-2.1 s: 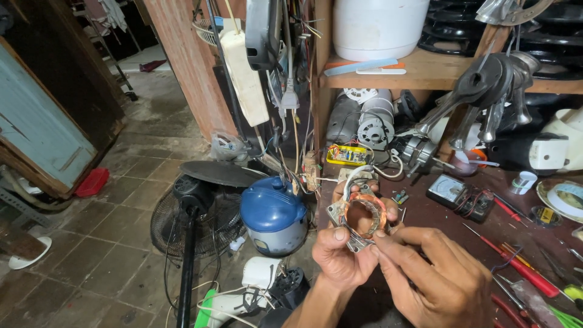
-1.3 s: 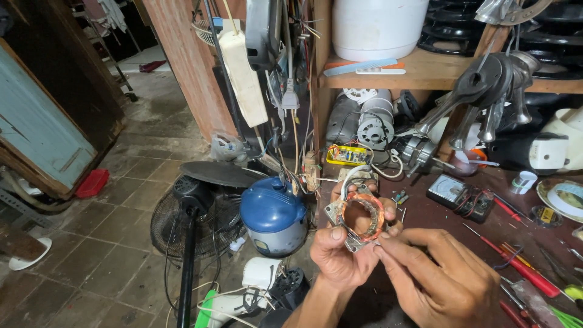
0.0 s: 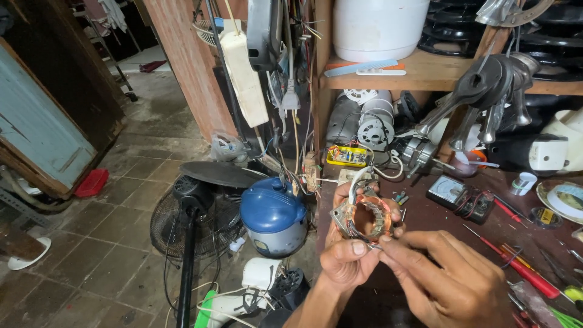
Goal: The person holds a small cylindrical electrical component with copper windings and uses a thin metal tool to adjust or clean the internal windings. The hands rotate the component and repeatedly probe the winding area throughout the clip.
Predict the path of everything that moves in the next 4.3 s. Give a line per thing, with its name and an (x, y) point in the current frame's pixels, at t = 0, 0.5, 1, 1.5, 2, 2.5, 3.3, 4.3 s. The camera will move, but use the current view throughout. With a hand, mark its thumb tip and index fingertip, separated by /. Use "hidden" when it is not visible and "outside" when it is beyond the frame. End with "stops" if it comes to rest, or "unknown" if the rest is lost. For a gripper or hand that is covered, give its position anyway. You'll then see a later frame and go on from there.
left hand: (364, 247)/(365, 191) (376, 257)/(365, 197) (373, 250)/(362, 195) (377, 250)/(362, 197) (372, 242)/(354, 193) (373, 244)/(355, 194) (372, 250)/(356, 199) (371, 249)/(355, 191)
right hand: (391, 254)/(383, 245) (390, 262)/(381, 242) (388, 260)/(377, 241) (389, 256)/(381, 239) (379, 247)/(380, 230) (383, 249)/(378, 233) (379, 254)/(376, 236) (394, 247)/(377, 230)

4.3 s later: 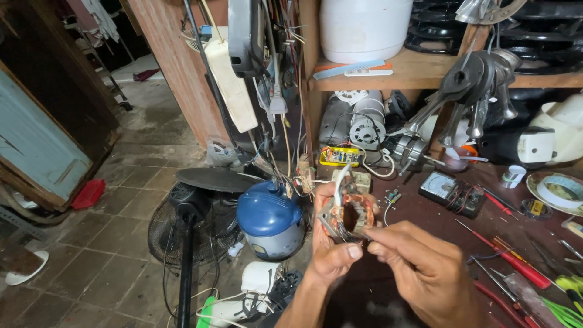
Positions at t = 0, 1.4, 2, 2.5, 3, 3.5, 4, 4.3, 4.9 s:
motor stator with copper windings: (348, 218) (364, 225) (367, 225) (369, 226) (371, 229) (373, 230) (372, 228) (373, 226) (358, 218)
thin metal tool: hidden hidden hidden hidden hidden (410, 265) (421, 250) (427, 241) (402, 258)
left hand: (358, 249)/(342, 192) (381, 255)/(376, 204) (377, 251)/(381, 205) (390, 261)/(382, 202) (387, 260)/(384, 206) (389, 263)/(386, 207) (392, 259)/(384, 206) (401, 254)/(382, 202) (364, 254)/(350, 188)
right hand: (380, 246)/(363, 230) (379, 244)/(377, 242) (385, 243)/(378, 250) (382, 243)/(378, 246) (385, 243)/(383, 248) (389, 245)/(386, 252) (396, 247)/(382, 246) (394, 251)/(395, 248) (375, 256)/(358, 237)

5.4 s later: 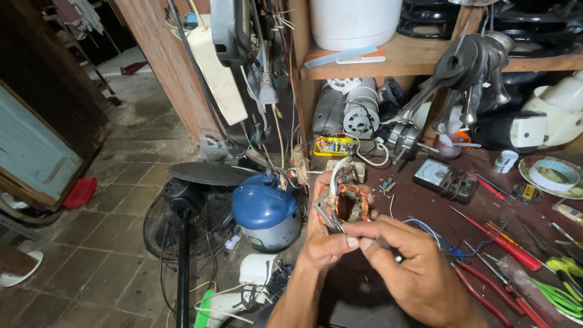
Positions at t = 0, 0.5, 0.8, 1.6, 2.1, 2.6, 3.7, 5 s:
motor stator with copper windings: (344, 209) (346, 210) (348, 214) (352, 216) (352, 218) (350, 220) (349, 216) (353, 216)
thin metal tool: (394, 253) (400, 248) (384, 253) (386, 258) (379, 265) (378, 274) (398, 261) (406, 254)
left hand: (353, 243)/(340, 181) (336, 242)/(349, 180) (336, 247)/(351, 184) (340, 249)/(358, 182) (338, 252)/(358, 185) (339, 253)/(357, 186) (348, 250)/(356, 184) (355, 249)/(356, 186)
right hand: (364, 241)/(344, 231) (363, 242)/(363, 231) (351, 239)/(356, 239) (353, 244)/(359, 249) (357, 248)/(362, 255) (355, 246)/(360, 251) (360, 252)/(375, 244) (375, 249)/(393, 248)

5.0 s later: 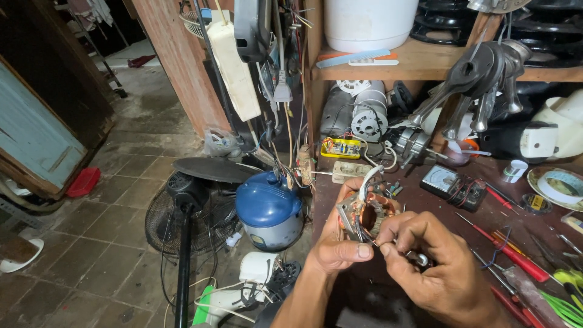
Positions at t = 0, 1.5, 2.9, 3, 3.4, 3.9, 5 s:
motor stator with copper windings: (365, 218) (362, 209) stops
thin metal tool: (418, 259) (418, 267) (408, 261) (408, 261) (408, 245) (413, 242) (430, 238)
left hand: (367, 251)/(369, 188) (369, 240)/(358, 180) stops
right hand: (386, 253)/(405, 252) (382, 242)/(410, 259) (388, 236)/(381, 222) (387, 234)/(380, 224) (383, 236)/(382, 231) (377, 240)/(379, 236) (389, 241)/(382, 231)

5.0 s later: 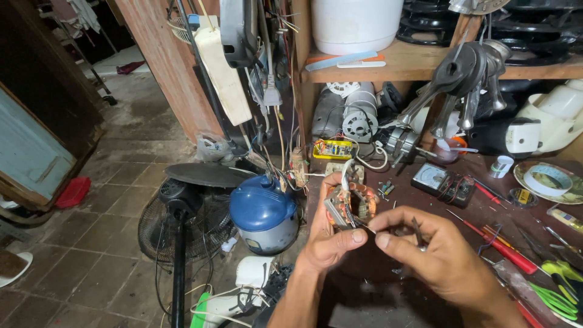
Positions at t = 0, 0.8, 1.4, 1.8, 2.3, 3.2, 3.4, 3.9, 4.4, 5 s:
motor stator with copper windings: (352, 206) (350, 205) (349, 202) (352, 203) (355, 209) (362, 213) (363, 213) (363, 210) stops
thin metal tool: (419, 236) (396, 245) (415, 238) (399, 248) (411, 243) (420, 240) (423, 233) (419, 229) (432, 227) (431, 233)
left hand: (362, 238)/(348, 179) (363, 236)/(346, 179) (360, 228)/(344, 174) (363, 231)/(347, 178) (366, 239)/(354, 182) (385, 243)/(364, 188) (388, 242)/(364, 187) (387, 239)/(364, 184) (397, 227)/(359, 179) (386, 237)/(352, 177)
right hand: (380, 240)/(373, 231) (373, 228)/(375, 222) (373, 228)/(375, 220) (371, 228)/(371, 226) (375, 236)/(374, 236) (384, 234)/(383, 226) (390, 232)/(389, 231) (389, 225)/(387, 221) (397, 223)/(398, 216) (388, 223)/(384, 219)

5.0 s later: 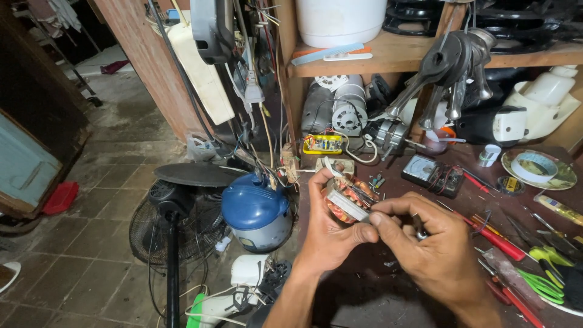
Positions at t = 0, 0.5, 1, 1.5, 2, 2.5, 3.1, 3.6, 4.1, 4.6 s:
thin metal tool: (419, 227) (431, 224) (429, 228) (423, 225) (428, 219) (434, 214) (435, 212) (425, 215) (422, 223) (434, 221)
left hand: (374, 233)/(340, 173) (386, 233)/(334, 177) (387, 239)/(348, 179) (395, 238)/(346, 180) (394, 232)/(342, 177) (394, 229)/(342, 175) (391, 225)/(345, 175) (389, 223)/(343, 177) (385, 221)/(341, 178) (393, 231)/(343, 175)
right hand: (377, 218)/(373, 214) (385, 216)/(379, 210) (390, 213)/(388, 205) (391, 210)/(392, 208) (386, 209)/(386, 205) (395, 216)/(399, 207) (390, 211)/(410, 205) (385, 204)/(404, 204) (382, 205)/(408, 219) (385, 214)/(414, 212)

